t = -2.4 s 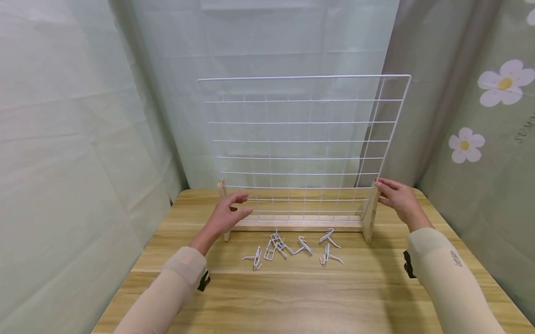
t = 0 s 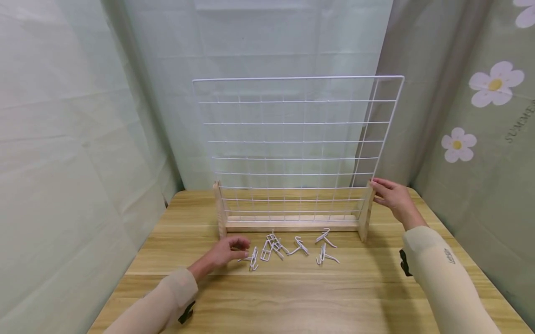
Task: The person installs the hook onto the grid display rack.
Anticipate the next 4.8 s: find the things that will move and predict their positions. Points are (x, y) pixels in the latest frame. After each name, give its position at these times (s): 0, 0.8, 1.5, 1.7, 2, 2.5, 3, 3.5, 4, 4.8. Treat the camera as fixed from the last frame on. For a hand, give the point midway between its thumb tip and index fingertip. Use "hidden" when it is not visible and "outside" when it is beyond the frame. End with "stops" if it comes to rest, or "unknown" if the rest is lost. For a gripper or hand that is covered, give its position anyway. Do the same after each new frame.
white wire hook: (252, 259) (252, 259) (253, 259) (253, 259) (253, 257) (252, 252) (251, 238) (251, 226) (250, 211) (241, 186)
left hand: (239, 251) (243, 260) (244, 261) (243, 261) (243, 259) (242, 254) (241, 241) (241, 227) (240, 212) (231, 191)

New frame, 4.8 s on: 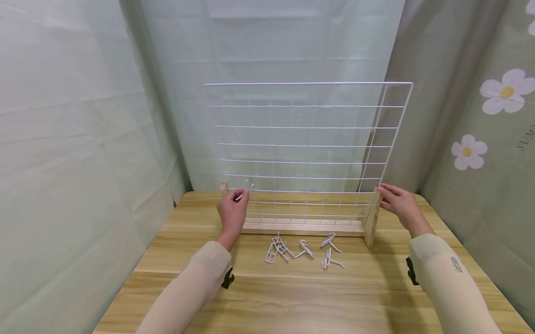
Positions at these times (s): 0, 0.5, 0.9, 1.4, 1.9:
white wire hook: (248, 187) (244, 182) (241, 176) (241, 169) (242, 165)
left hand: (238, 192) (234, 186) (231, 180) (231, 173) (232, 168)

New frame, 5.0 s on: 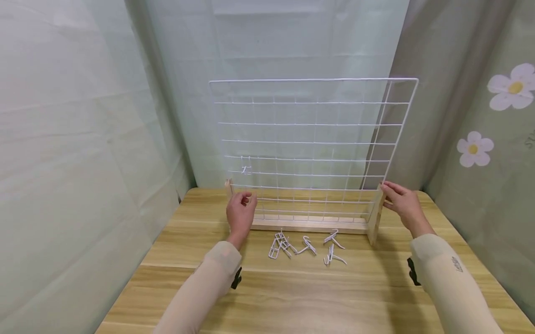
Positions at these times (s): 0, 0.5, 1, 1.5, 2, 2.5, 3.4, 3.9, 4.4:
left hand: (244, 197) (253, 205) (258, 214) (264, 224) (266, 238) (267, 243) (260, 238) stops

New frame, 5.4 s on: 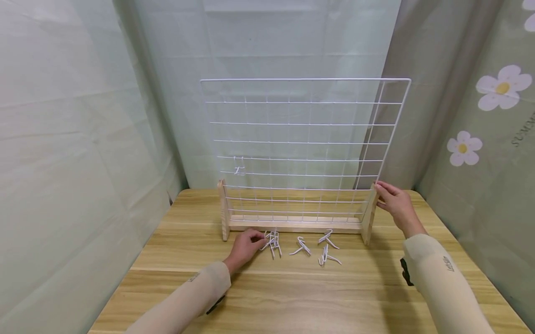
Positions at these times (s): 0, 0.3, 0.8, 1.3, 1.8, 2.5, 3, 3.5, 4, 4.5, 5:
white wire hook: (267, 239) (266, 238) (266, 238) (265, 235) (266, 230) (267, 226) (266, 231) (268, 232) (267, 228) (266, 219) (265, 209)
left hand: (257, 242) (255, 242) (254, 243) (254, 238) (253, 234) (254, 228) (255, 233) (257, 236) (255, 231) (253, 222) (252, 212)

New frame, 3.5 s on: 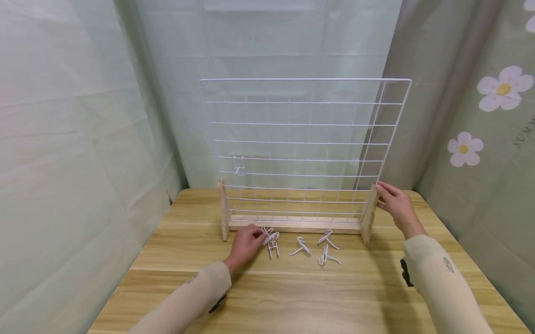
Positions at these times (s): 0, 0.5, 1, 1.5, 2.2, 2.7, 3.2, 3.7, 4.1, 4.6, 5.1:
white wire hook: (267, 232) (267, 228) (266, 219) (265, 209) (261, 196) (260, 185) (259, 171) (261, 162) (261, 161) (261, 168) (261, 168)
left hand: (257, 236) (255, 231) (253, 223) (252, 212) (250, 198) (248, 188) (248, 175) (250, 164) (250, 163) (251, 171) (250, 178)

